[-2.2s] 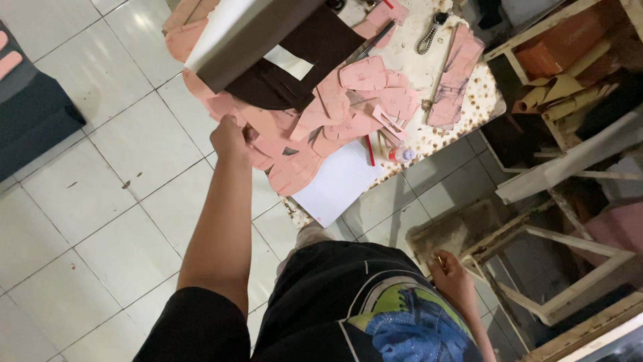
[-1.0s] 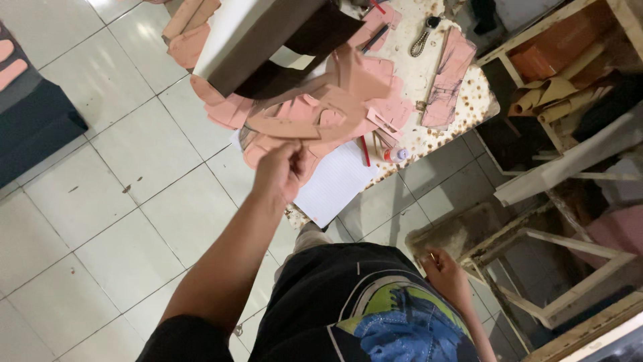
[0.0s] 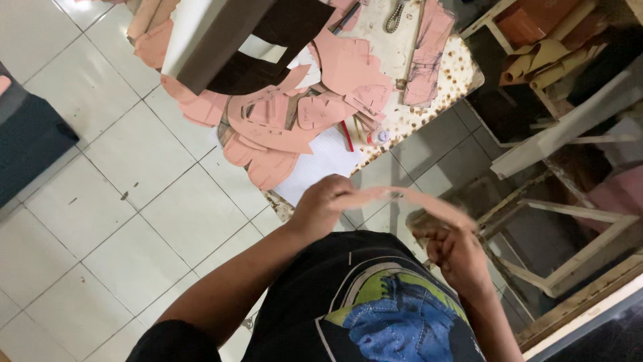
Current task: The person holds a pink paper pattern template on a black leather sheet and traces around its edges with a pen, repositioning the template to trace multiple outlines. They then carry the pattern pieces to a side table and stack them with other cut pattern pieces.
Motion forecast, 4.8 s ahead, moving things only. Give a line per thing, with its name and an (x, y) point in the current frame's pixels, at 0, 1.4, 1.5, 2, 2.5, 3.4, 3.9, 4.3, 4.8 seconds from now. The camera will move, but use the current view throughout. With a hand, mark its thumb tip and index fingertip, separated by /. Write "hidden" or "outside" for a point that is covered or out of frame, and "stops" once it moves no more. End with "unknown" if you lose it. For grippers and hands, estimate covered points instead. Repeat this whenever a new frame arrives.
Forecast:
pink U-shaped pattern template: (402, 198) (435, 243) (447, 247) (570, 320) outside outside outside outside outside
pink U-shaped template marked 38: (263, 121) hidden hidden (444, 316) outside outside outside stops
left hand: (351, 197)/(350, 191) (348, 188)/(344, 164) (360, 205)/(356, 179) (437, 310)/(440, 292) outside outside outside outside outside
right hand: (452, 217)/(422, 222) (497, 302)/(489, 291) (515, 326)/(508, 312) outside outside outside outside outside outside

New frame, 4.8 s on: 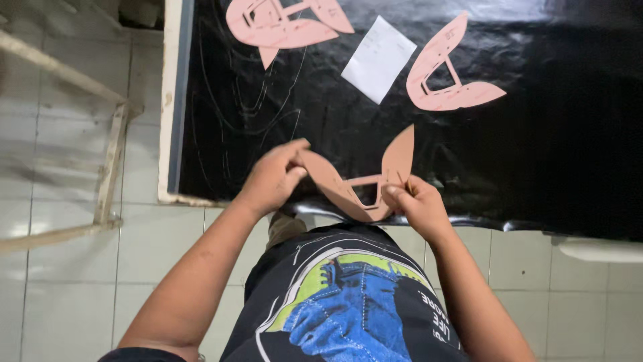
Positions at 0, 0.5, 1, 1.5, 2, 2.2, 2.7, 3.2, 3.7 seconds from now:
pink U-shaped pattern template: (363, 184) (342, 157) (351, 153) (347, 159) (345, 161) (344, 159) (345, 159) (344, 160) (344, 139)
thin yellow pen: (401, 179) (386, 172) (394, 164) (383, 169) (387, 168) (388, 168) (389, 170) (389, 172) hidden
black leather sheet: (412, 111) (412, 111) (412, 111) (412, 111) (412, 111) (412, 111) (412, 111) (412, 111) (402, 132)
left hand: (300, 173)/(303, 151) (300, 186)/(295, 155) (292, 184)/(293, 153) (302, 185)/(294, 149) (307, 189)/(303, 155) (308, 189)/(301, 150) (310, 191)/(302, 149) (311, 191)/(302, 148) (305, 152)/(291, 116)
right hand: (392, 189)/(391, 188) (373, 177)/(370, 178) (376, 167)/(373, 172) (371, 173)/(374, 184) (372, 175)/(388, 149) (373, 175)/(388, 148) (373, 173)/(389, 146) (376, 172)/(387, 150) (489, 141)/(512, 129)

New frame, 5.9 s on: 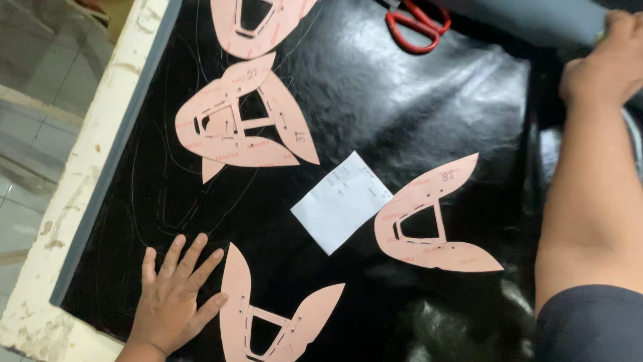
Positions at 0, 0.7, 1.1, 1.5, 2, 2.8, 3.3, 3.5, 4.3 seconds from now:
pink U-shaped pattern template: (271, 318) (271, 318) (271, 318) (271, 318) (279, 289) stops
black leather sheet: (352, 186) (393, 229) stops
left hand: (229, 295)/(221, 252) (220, 283)/(214, 238) (200, 291)/(199, 246) (219, 322)/(215, 274) (213, 333)/(216, 280) (213, 347)/(218, 287) (216, 346)/(218, 286) (216, 346)/(218, 285) outside/(220, 285)
right hand: (584, 49)/outside (352, 351)/(361, 332) outside/(346, 352) (295, 348)/(317, 325) outside/(298, 341) (310, 309)/(338, 286) (315, 306)/(343, 285) (319, 309)/(342, 284) (317, 315)/(339, 281)

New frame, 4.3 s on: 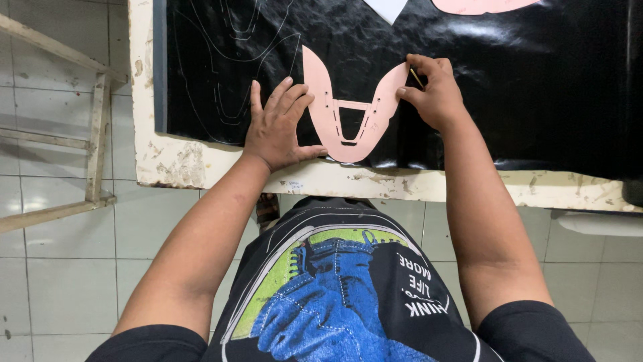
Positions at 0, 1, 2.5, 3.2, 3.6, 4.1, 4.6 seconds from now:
thin yellow pen: (416, 77) (417, 79) (417, 81) (417, 79) (418, 80) (419, 81) (471, 44)
right hand: (399, 93)/(410, 58) (400, 89)/(411, 57) (401, 91)/(411, 59) (401, 92)/(410, 59) (401, 95)/(411, 58) (402, 96)/(413, 58) (439, 37)/(460, 12)

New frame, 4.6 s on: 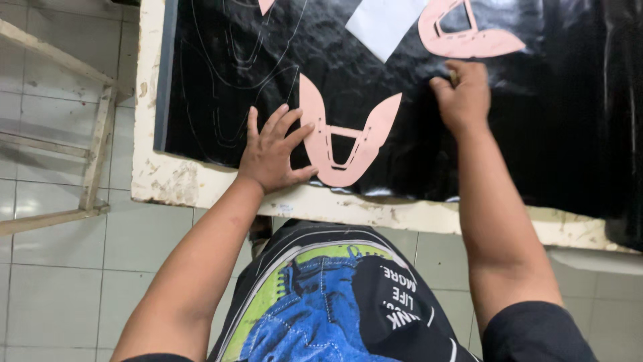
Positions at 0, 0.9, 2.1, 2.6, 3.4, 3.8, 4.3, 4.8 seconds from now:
pink U-shaped template marked 38: (467, 22) outside (340, 65) (340, 65) (340, 67) (339, 68) (354, 60) (359, 70)
thin yellow pen: (457, 85) (570, 15) (402, 172) (395, 108) (385, 9) (390, 7) outside (433, 6)
white paper slip: (385, 24) (385, 24) hidden (475, 40) (483, 29) stops
right hand: (428, 76)/(448, 55) (523, 10)/(533, 7) (395, 173)/(384, 158) (418, 61)/(430, 40) (367, 50)/(390, 5) (365, 49)/(397, 4) (395, 20)/outside (404, 33)/(413, 23)

